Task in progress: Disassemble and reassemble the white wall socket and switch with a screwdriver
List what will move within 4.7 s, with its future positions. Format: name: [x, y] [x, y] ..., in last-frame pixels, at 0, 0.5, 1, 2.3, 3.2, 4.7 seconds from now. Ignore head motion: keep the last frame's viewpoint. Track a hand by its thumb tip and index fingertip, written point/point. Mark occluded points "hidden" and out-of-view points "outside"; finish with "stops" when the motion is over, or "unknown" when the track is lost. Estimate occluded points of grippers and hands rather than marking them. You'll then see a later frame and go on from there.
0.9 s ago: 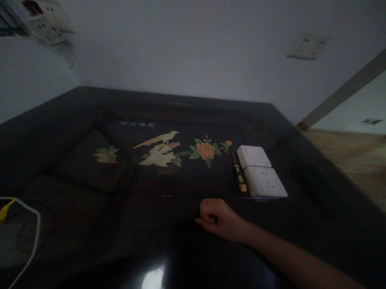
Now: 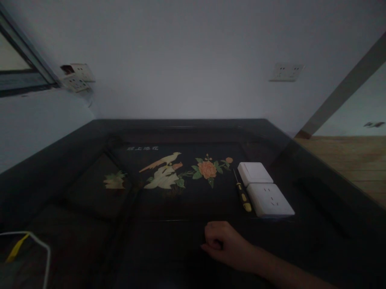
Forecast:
white wall socket box: [270, 201] [270, 201] [270, 201] [273, 203] [199, 219] [204, 227]
white socket cover frame: [272, 198] [272, 198] [272, 198] [275, 201] [200, 219] [209, 221]
white wall switch box: [255, 173] [255, 173] [255, 173] [261, 173] [194, 185] [200, 184]
right hand: [204, 251]/[218, 249] [204, 252]/[218, 249] [221, 259]/[228, 258] [272, 189]/[273, 175] [203, 208]/[207, 183] [212, 243]/[211, 213]

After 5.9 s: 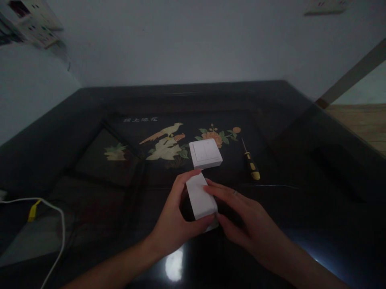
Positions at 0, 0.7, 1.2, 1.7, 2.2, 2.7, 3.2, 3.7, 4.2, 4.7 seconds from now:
white wall socket box: [202, 201] [202, 197] [203, 199] [195, 190] [198, 195] [194, 199] [189, 195] [188, 190] [190, 191] [196, 194]
white socket cover frame: [210, 197] [209, 194] [211, 196] [203, 185] [205, 190] [201, 196] [194, 188] [189, 182] [191, 185] [197, 188]
black and yellow screwdriver: [251, 163] [251, 163] [251, 163] [251, 163] [256, 151] [258, 153] [256, 186] [214, 246] stops
left hand: [212, 215]/[199, 174] [212, 217]/[212, 183] [212, 215]/[214, 185] [206, 207]/[203, 175] [204, 201]/[192, 171] [195, 210]/[191, 175] [188, 202]/[187, 171] [189, 196]/[177, 176] [192, 203]/[178, 175] [201, 210]/[190, 186]
right hand: [218, 215]/[200, 192] [221, 223]/[201, 191] [223, 222]/[204, 190] [227, 213]/[202, 190] [252, 160]/[258, 147] [259, 157]/[260, 151] [257, 191]/[247, 179] [210, 253]/[199, 226] [213, 255]/[207, 221] [212, 244]/[221, 207]

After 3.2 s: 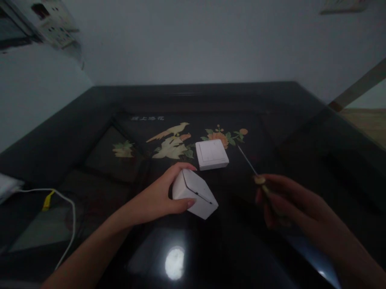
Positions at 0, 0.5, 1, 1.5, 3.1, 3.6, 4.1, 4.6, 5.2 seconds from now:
white wall socket box: [195, 193] [194, 189] [196, 190] [202, 194] [207, 196] [201, 193] [197, 190] [215, 217] [201, 196]
white socket cover frame: [200, 187] [195, 181] [197, 184] [203, 187] [207, 189] [202, 189] [198, 188] [218, 215] [202, 188]
black and yellow screwdriver: [264, 189] [218, 245] [219, 244] [220, 241] hidden [238, 249] [236, 245] [238, 239] [244, 225]
left hand: [194, 200]/[194, 170] [196, 195]/[183, 174] [198, 202]/[185, 174] [207, 210]/[196, 185] [208, 208]/[190, 173] [205, 209]/[186, 167] [200, 210]/[183, 161] [212, 237]/[201, 180] [202, 201]/[186, 169]
right hand: [265, 194]/[255, 181] [214, 253]/[204, 225] [218, 255]/[212, 221] [216, 244]/[226, 208] unknown

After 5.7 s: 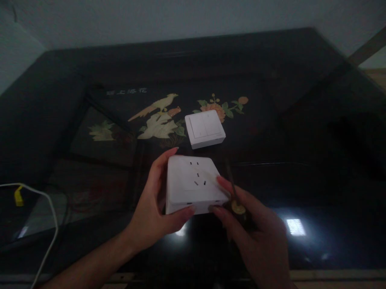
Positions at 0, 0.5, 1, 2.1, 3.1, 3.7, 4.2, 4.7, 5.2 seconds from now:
white wall socket box: [195, 185] [190, 188] [195, 197] [171, 175] [174, 176] [175, 175] [175, 175] [181, 175] [183, 175]
white socket cover frame: [197, 180] [193, 177] [199, 185] [181, 170] [183, 169] [184, 167] [184, 168] [192, 167] [193, 166]
black and yellow screwdriver: [238, 209] [237, 215] [245, 224] [237, 216] [269, 224] [229, 232] [228, 234] [217, 245] [208, 253]
left hand: [199, 204]/[176, 152] [187, 195]/[176, 154] [189, 196]/[183, 158] [191, 192]/[163, 149] [189, 188]/[162, 149] [192, 187]/[165, 149] [193, 188]/[164, 151] [200, 195]/[171, 156] [199, 193]/[177, 162]
right hand: [216, 207]/[217, 181] [210, 213]/[210, 188] [211, 216]/[211, 206] [245, 204]/[232, 182] [258, 242]/[248, 205] [233, 263]/[220, 246] [232, 253]/[217, 242] unknown

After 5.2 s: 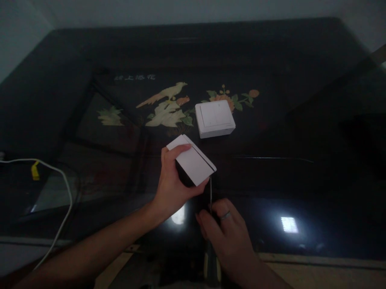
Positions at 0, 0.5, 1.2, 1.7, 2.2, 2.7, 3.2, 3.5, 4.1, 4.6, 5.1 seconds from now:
white wall socket box: [192, 161] [192, 160] [180, 166] [190, 172] [195, 178] [191, 186] [194, 190] [194, 195] [201, 178] [208, 171] [211, 173]
white socket cover frame: [201, 153] [203, 152] [191, 159] [198, 165] [209, 173] [235, 118] [142, 98] [136, 120] [140, 118] stops
black and yellow screwdriver: [211, 233] [207, 229] [251, 172] [238, 168] [238, 168] [238, 168] [238, 168] [238, 168] [238, 168] [241, 169] [328, 146]
left hand: [205, 179]/[187, 147] [203, 177]/[186, 146] [181, 170]/[171, 133] [190, 180]/[179, 139] [204, 200]/[191, 144] [183, 201]/[195, 146] [186, 215]/[202, 154] [183, 236]/[205, 159] [210, 204]/[199, 148] [201, 188]/[201, 148] [202, 190]/[207, 154]
right hand: [209, 214]/[198, 219] [207, 205]/[201, 213] [262, 156]/[246, 155] [249, 162]/[234, 143] [206, 207]/[204, 157] [255, 118]/[224, 127] [139, 101]/[138, 97] [146, 127]/[133, 125] [210, 121]/[192, 111] [244, 168]/[232, 169] [311, 155]/[379, 114]

